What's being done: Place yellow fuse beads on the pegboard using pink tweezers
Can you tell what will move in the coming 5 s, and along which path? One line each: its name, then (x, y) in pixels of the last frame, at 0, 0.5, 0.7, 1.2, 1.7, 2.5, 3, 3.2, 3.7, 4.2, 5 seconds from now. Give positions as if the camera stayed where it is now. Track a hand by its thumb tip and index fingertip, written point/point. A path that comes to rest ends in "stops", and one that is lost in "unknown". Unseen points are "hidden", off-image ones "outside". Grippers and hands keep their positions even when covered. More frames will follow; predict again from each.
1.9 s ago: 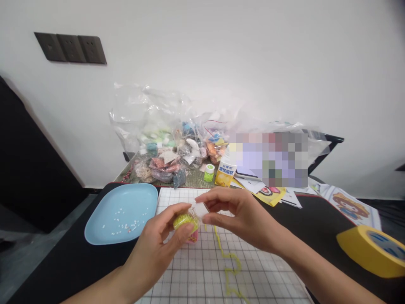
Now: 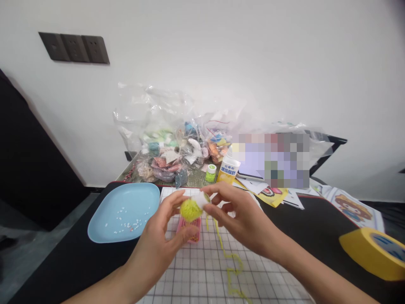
small white-lidded jar of yellow beads: (194, 206) (198, 177) stops
pink slotted bead tray: (190, 229) (189, 228) (188, 227) (196, 226) (217, 216) (211, 227) (208, 239) (211, 239) (193, 248) (190, 250) (183, 244)
left hand: (195, 221)/(185, 193) (189, 237)/(184, 196) (188, 235)/(184, 196) (201, 237)/(188, 194) (204, 237)/(189, 197) (185, 211)/(190, 204) (184, 206)/(190, 204) (189, 208)/(195, 212) (189, 221)/(214, 239) (188, 223)/(215, 236) (183, 212)/(208, 235)
right hand: (205, 203)/(201, 195) (199, 176)/(200, 170) (197, 177)/(199, 171) (207, 252)/(200, 214) (221, 234)/(215, 210) (220, 241)/(212, 214) (222, 248)/(212, 220) (223, 251)/(211, 221) (210, 285)/(209, 221) (222, 238)/(217, 218) (226, 226)/(219, 219)

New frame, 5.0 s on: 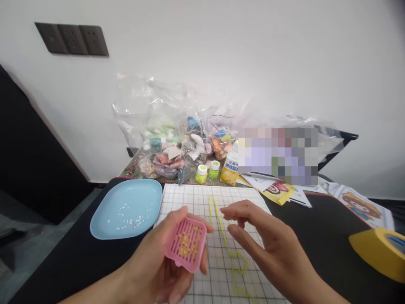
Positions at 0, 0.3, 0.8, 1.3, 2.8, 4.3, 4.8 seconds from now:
pink slotted bead tray: (186, 242) (185, 242) (181, 230) (180, 227) (179, 227) (187, 229) (186, 236)
pink tweezers: (274, 231) (274, 231) (274, 231) (274, 231) (252, 207) (247, 207) (237, 224)
left hand: (185, 209)/(213, 233) (185, 211)/(211, 231) (181, 204)/(205, 218) (178, 201)/(201, 214) (178, 202)/(194, 217) (185, 204)/(209, 217) (186, 204)/(205, 219)
right hand: (231, 224)/(224, 218) (232, 222)/(224, 218) (238, 211)/(231, 208) (244, 202)/(248, 205) (243, 202)/(251, 211) (242, 207)/(236, 203) (239, 229)/(228, 219)

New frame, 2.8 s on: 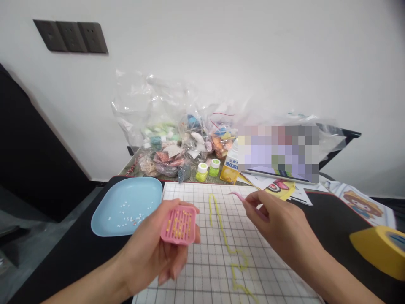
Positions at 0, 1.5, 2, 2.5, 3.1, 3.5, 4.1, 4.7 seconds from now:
pink slotted bead tray: (178, 225) (187, 227) (185, 233) (191, 238) (199, 244) (200, 245) (200, 244) (186, 222)
pink tweezers: (252, 205) (247, 205) (238, 223) (253, 217) (232, 237) (232, 237) (230, 236) (237, 209)
left hand: (178, 200)/(194, 215) (185, 202)/(208, 215) (186, 202)/(205, 217) unknown
right hand: (243, 200)/(251, 209) (242, 205)/(236, 201) (239, 227)/(228, 217) (251, 220)/(243, 216) (235, 240)/(229, 235) (233, 238)/(226, 234) (235, 238)/(229, 236) (237, 210)/(234, 212)

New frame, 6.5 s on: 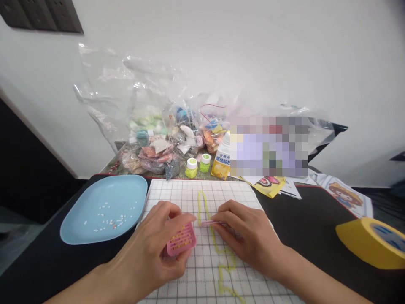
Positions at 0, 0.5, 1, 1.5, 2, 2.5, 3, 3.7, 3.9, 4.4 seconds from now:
pink slotted bead tray: (181, 236) (182, 228) (182, 228) (182, 233) (184, 234) (184, 234) (184, 235) (183, 232) (182, 227) (182, 227)
pink tweezers: (216, 224) (216, 223) (216, 223) (217, 220) (211, 230) (209, 232) (210, 235) (216, 222) stops
left hand: (180, 238)/(197, 220) (183, 237)/(205, 232) (183, 236)/(198, 235) (181, 237)/(196, 211) (182, 242)/(193, 205) (182, 242)/(193, 205) (182, 242)/(192, 205) (182, 237)/(202, 221) (184, 236)/(201, 232) (180, 238)/(206, 233)
right hand: (216, 222)/(213, 222) (216, 222)/(212, 221) (216, 222)/(212, 220) (220, 222)/(213, 219) (216, 232)/(207, 229) (216, 234)/(208, 231) (214, 236)/(207, 232) (221, 221)/(215, 219) (220, 224)/(213, 222) (219, 225)/(212, 222)

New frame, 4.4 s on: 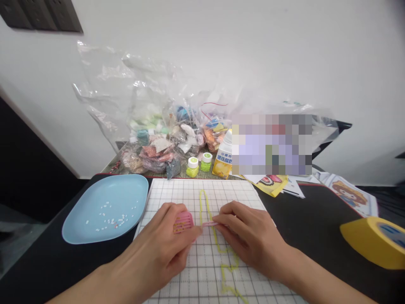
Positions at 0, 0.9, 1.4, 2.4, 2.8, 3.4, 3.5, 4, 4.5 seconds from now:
pink slotted bead tray: (183, 226) (182, 225) (186, 234) (187, 235) (186, 235) (187, 235) (187, 235) (185, 233) (184, 229)
pink tweezers: (215, 224) (219, 220) (213, 236) (209, 236) (211, 235) (211, 234) (211, 234) (216, 221) (219, 217)
left hand: (182, 237)/(207, 232) (183, 235)/(204, 230) (185, 240)/(192, 204) (187, 241)/(193, 203) (187, 242)/(192, 204) (186, 242)/(192, 204) (186, 242)/(191, 204) (184, 239)/(197, 208) (183, 234)/(204, 224)
right hand: (220, 224)/(214, 221) (223, 220)/(216, 216) (221, 236)/(212, 231) (223, 237)/(209, 235) (224, 235)/(211, 232) (224, 235)/(210, 232) (224, 235)/(210, 232) (226, 223)/(217, 218) (226, 219)/(218, 216)

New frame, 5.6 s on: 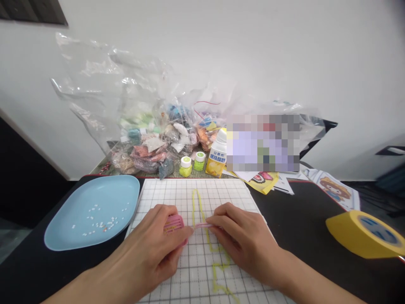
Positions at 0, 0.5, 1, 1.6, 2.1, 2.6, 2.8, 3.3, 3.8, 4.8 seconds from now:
pink slotted bead tray: (175, 226) (175, 226) (175, 235) (175, 236) (176, 236) (176, 237) (176, 237) (177, 238) (175, 235) (173, 222)
pink tweezers: (207, 225) (208, 226) (209, 227) (202, 240) (202, 240) (201, 240) (201, 240) (201, 239) (211, 225) (207, 227)
left hand: (174, 237)/(193, 239) (176, 238)/(199, 235) (174, 239)/(189, 219) (175, 242)/(185, 210) (176, 243)/(186, 210) (176, 244)/(187, 209) (177, 243)/(186, 210) (176, 243)/(186, 210) (174, 241)/(191, 212) (168, 232)/(192, 232)
right hand: (215, 226)/(206, 223) (215, 226)/(206, 223) (217, 229)/(207, 222) (217, 240)/(202, 236) (217, 240)/(201, 237) (218, 240)/(201, 237) (217, 240)/(201, 237) (218, 239)/(203, 236) (224, 226)/(213, 221) (217, 227)/(207, 223)

